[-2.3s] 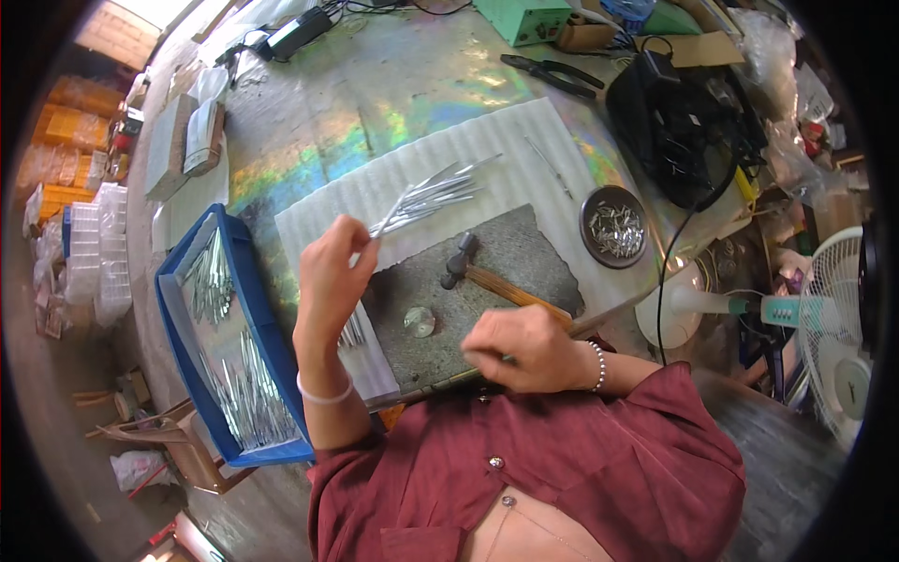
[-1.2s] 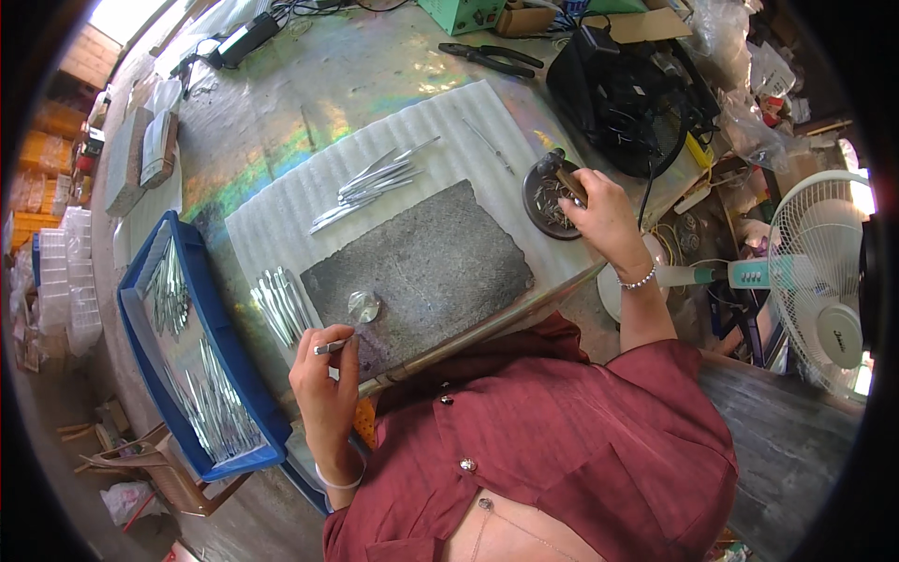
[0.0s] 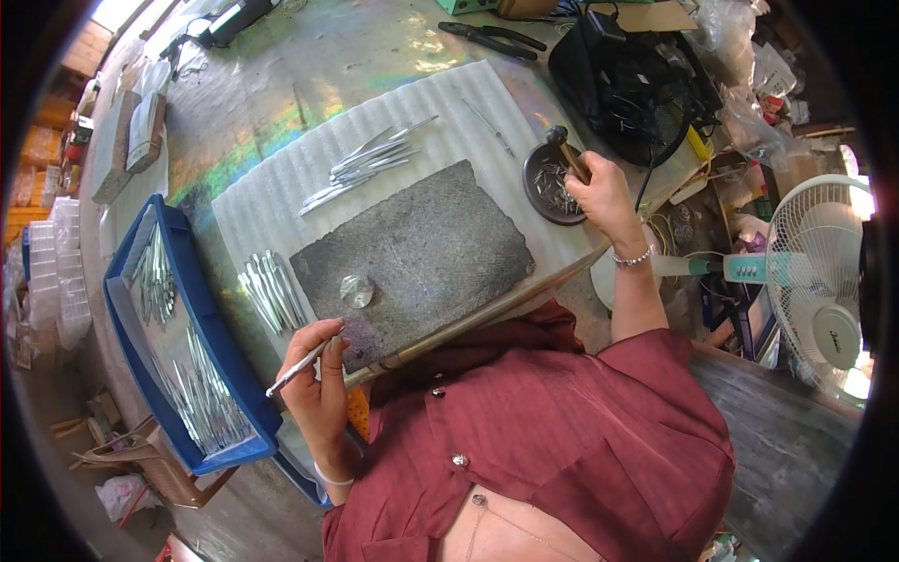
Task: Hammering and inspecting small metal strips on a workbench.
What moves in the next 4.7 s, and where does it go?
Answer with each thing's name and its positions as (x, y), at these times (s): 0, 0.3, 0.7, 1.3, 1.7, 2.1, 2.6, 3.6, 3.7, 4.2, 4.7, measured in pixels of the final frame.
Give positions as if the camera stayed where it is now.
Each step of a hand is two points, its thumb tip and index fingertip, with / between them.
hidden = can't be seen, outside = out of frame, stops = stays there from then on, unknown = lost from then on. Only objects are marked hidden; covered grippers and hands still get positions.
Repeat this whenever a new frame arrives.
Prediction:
ball-peen hammer with wooden handle: (573, 159) (578, 158) (586, 158) (475, 237) (414, 281) (416, 287) (414, 292) (399, 256) stops
tapered silver metal strip: (301, 365) (299, 363) (310, 357) (319, 333) (340, 321) (338, 321) (332, 337) (307, 319) (311, 317) (324, 320) (360, 317)
tiny metal pin: hidden hidden hidden (452, 266) (396, 335) (396, 339) (399, 339) (354, 308) (355, 303) (361, 300) hidden
left hand: (339, 339)/(337, 327) (334, 341)/(332, 328) (346, 336)/(338, 319) (359, 336)/(365, 323) (356, 333)/(366, 310) (353, 333)/(361, 311) (369, 344)/(364, 327) (346, 311)/(338, 303) (347, 308)/(341, 301) (350, 306)/(348, 299) (355, 310)/(358, 295)
right hand: (572, 176)/(579, 172) (571, 177)/(579, 174) (571, 177)/(574, 175) (468, 271)/(456, 257) (412, 331)/(395, 303) (413, 335)/(393, 307) (411, 337)/(397, 314) (404, 280)/(398, 256) (412, 278)/(403, 257) (417, 276)/(399, 253) (412, 281)/(391, 249)

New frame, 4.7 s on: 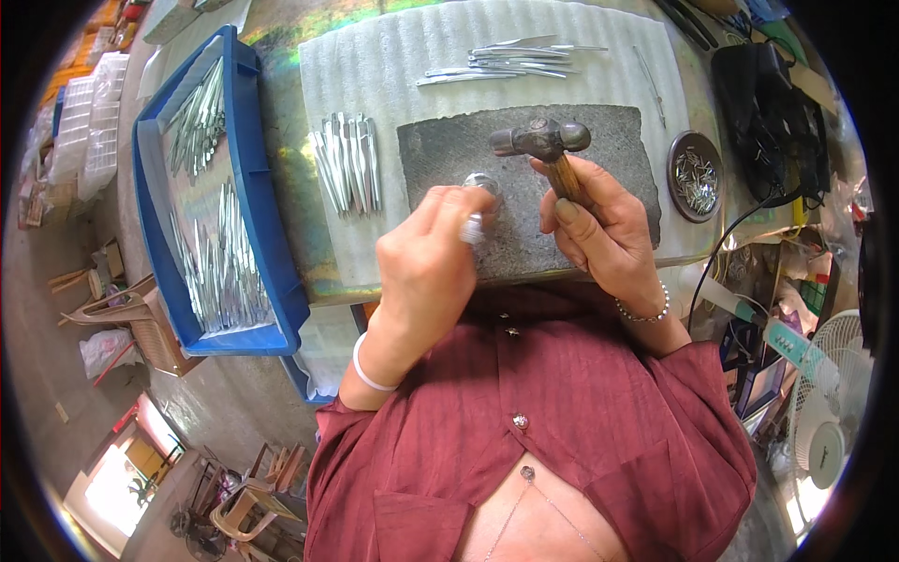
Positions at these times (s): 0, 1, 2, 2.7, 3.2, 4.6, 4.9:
ball-peen hammer with wooden handle: (560, 173) (587, 260) (637, 359) (648, 276) (578, 162) stops
tapered silver metal strip: (473, 226) (509, 221) (515, 221) (503, 205) (368, 188) (480, 234) (516, 261)
silver metal strip with side screw: (650, 86) (650, 86) (650, 86) (650, 86) (650, 86) (560, 287) (540, 284)
left hand: (467, 215)/(482, 199) (482, 220)/(497, 204) (484, 215)/(492, 208) (481, 209)/(489, 204) (394, 195)/(419, 192) (484, 269)/(489, 226) (510, 280)/(513, 258)
right hand: (559, 210)/(541, 164) (609, 301)/(596, 227) (625, 375)/(645, 333) (649, 303)/(651, 222) (602, 195)/(594, 141) (565, 281)/(555, 264) (548, 274)/(540, 256)

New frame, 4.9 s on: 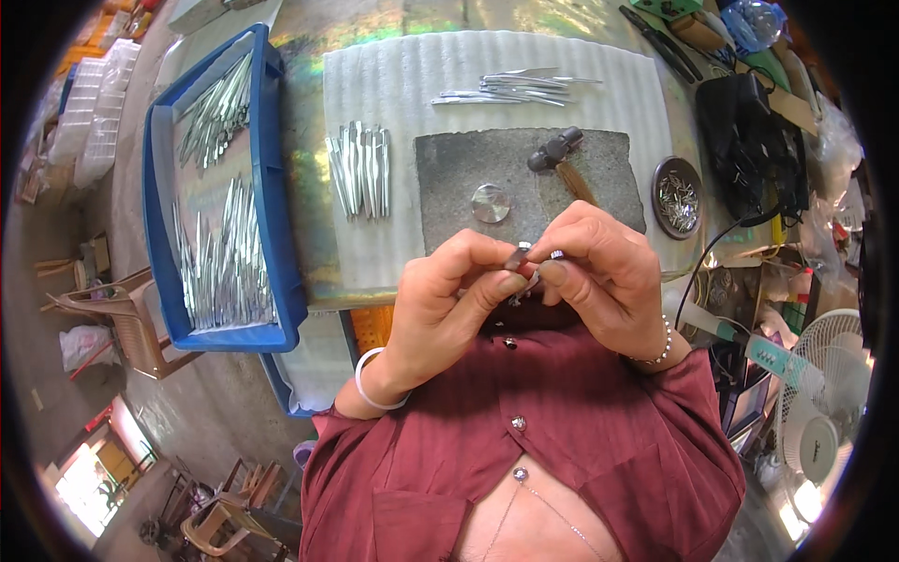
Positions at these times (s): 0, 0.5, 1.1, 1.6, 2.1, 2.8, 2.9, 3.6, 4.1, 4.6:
tapered silver metal strip: (517, 259) (529, 266) (532, 257) (530, 254) (523, 290) (528, 295) (529, 293) (532, 275) (545, 274) (543, 273)
silver metal strip with side screw: (539, 277) (540, 264) (543, 256) (539, 251) (532, 289) (539, 292) (541, 290) (544, 272) (557, 272) (554, 270)
tiny metal pin: hidden hidden hidden hidden (518, 351) (512, 354) (513, 352) (510, 334) (520, 333) (519, 328)
left hand: (511, 275)/(514, 256) (520, 289)/(518, 270) (531, 291)/(527, 282) (532, 288)/(524, 282) (533, 248)/(525, 256) (553, 269)/(529, 274) (554, 267)/(529, 271) (557, 231)/(539, 254) (574, 228)/(556, 254) (571, 228)/(551, 253)
right hand: (548, 264)/(540, 249) (527, 279)/(535, 258) (532, 276)/(541, 257) (531, 269)/(542, 254) (529, 201)/(538, 220) (554, 214)/(558, 234) (556, 210)/(559, 231) (563, 197)/(567, 219) (581, 200)/(583, 222) (576, 201)/(578, 220)

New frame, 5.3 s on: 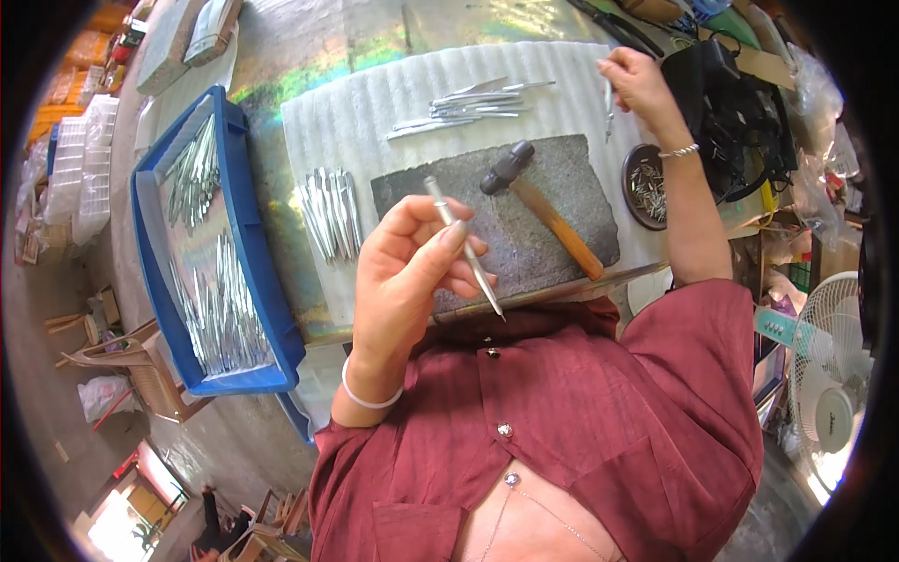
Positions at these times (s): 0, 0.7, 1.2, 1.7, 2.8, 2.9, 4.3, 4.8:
tapered silver metal strip: (465, 247) (502, 303) (486, 313) (472, 312) (458, 307) (458, 307) (316, 274) (345, 211)
tiny metal pin: (503, 318) (513, 245) (483, 257) (464, 257) (447, 248) (447, 248) (373, 254) hidden
left hand: (455, 230)/(464, 217) (500, 317)/(496, 309) (488, 329)/(487, 320) (475, 327)/(480, 314) (460, 319)/(476, 302) (460, 319)/(476, 302) (306, 280)/(316, 264) (344, 198)/(327, 185)
right hand: (600, 64)/(602, 71) (504, 282)/(498, 280) (479, 282)/(484, 286) (458, 283)/(471, 285) (442, 271)/(434, 277) (442, 270)/(434, 276) (458, 285)/(445, 250) (525, 254)/(519, 236)

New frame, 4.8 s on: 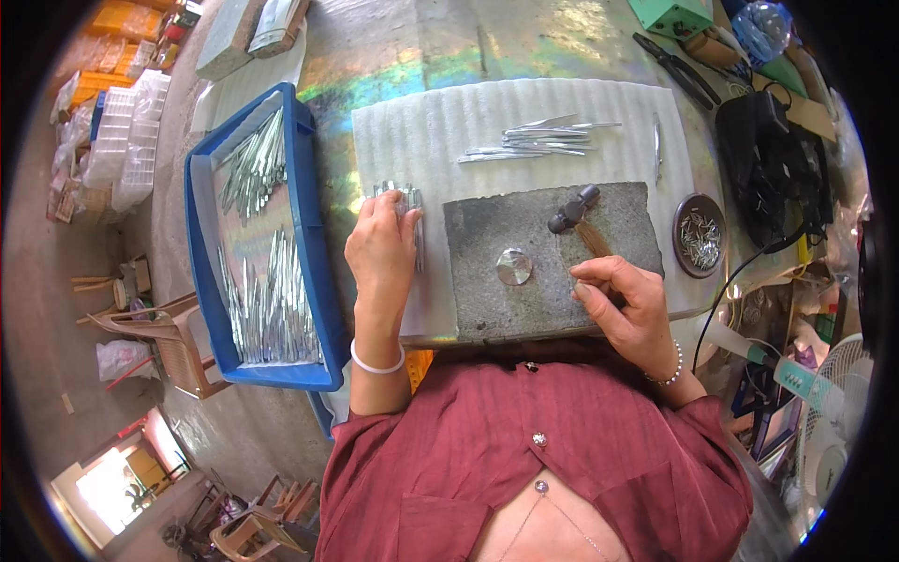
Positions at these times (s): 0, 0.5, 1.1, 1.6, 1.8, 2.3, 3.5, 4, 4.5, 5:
ball-peen hammer with wooden handle: (593, 240) (590, 237) (590, 236) (712, 226) (699, 215) (700, 203) (695, 220) (616, 258) (591, 266) (574, 289)
tapered silver metal strip: (492, 156) (499, 150) (464, 170) (484, 277) (471, 286) (435, 284) (436, 306) (489, 272) stops
tiny metal pin: hidden hidden hidden hidden hidden hidden (662, 237) (567, 299) (540, 297) (536, 284)
left hand: (413, 212)/(398, 197) (478, 159)/(471, 141) (409, 197)/(398, 196) (448, 294)/(452, 290) (461, 292)/(463, 287) (465, 281)/(468, 270) (484, 303)/(485, 293) (511, 281)/(522, 279) (499, 278)/(518, 283) (496, 269)/(520, 273)
right hand: (583, 293)/(579, 275) (602, 276)/(609, 244) (605, 277)/(611, 238) (704, 237)/(713, 225) (692, 232)/(704, 220) (702, 229)/(709, 228) (674, 236)/(675, 229) (580, 292)/(580, 287) (547, 294)/(553, 285) (535, 297)/(546, 271)

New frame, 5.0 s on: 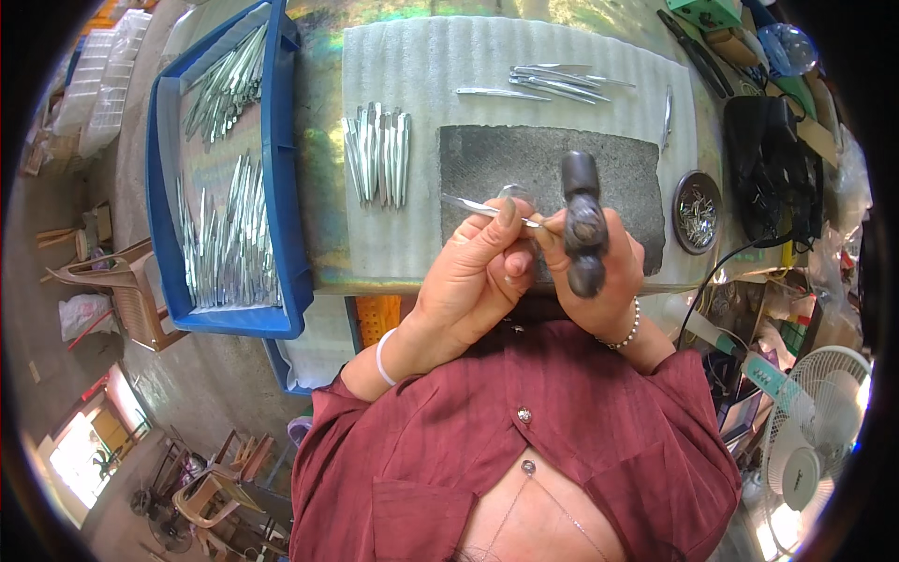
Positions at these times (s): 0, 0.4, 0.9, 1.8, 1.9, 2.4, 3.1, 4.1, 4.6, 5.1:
ball-peen hammer with wooden handle: (584, 239) (565, 208) (577, 193) (582, 201) (581, 200) (582, 202) (573, 267) (677, 277) (639, 282) (683, 324)
tapered silver metal strip: (490, 212) (426, 213) (430, 193) (452, 203) (451, 200) (453, 199) hidden (540, 229) stops
tiny metal pin: (542, 228) (481, 229) (502, 227) (508, 213) (508, 212) hidden hidden hidden hidden hidden
left hand: (498, 205)/(523, 214) (426, 211)/(449, 208) (475, 209)/(481, 202) (497, 213)/(502, 205) (498, 213)/(502, 205) (498, 210)/(499, 205) (506, 242)/(519, 226) (511, 223)/(519, 214) (495, 225)/(526, 214) (513, 223)/(520, 215)
right hand: (537, 243)/(556, 214) (542, 237)/(550, 187) (551, 224)/(557, 190) (558, 231)/(561, 205) (557, 230)/(561, 204) (557, 231)/(561, 206) (549, 274)/(562, 241) (649, 316)/(664, 256) (640, 313)/(642, 252) (669, 328)/(686, 283)

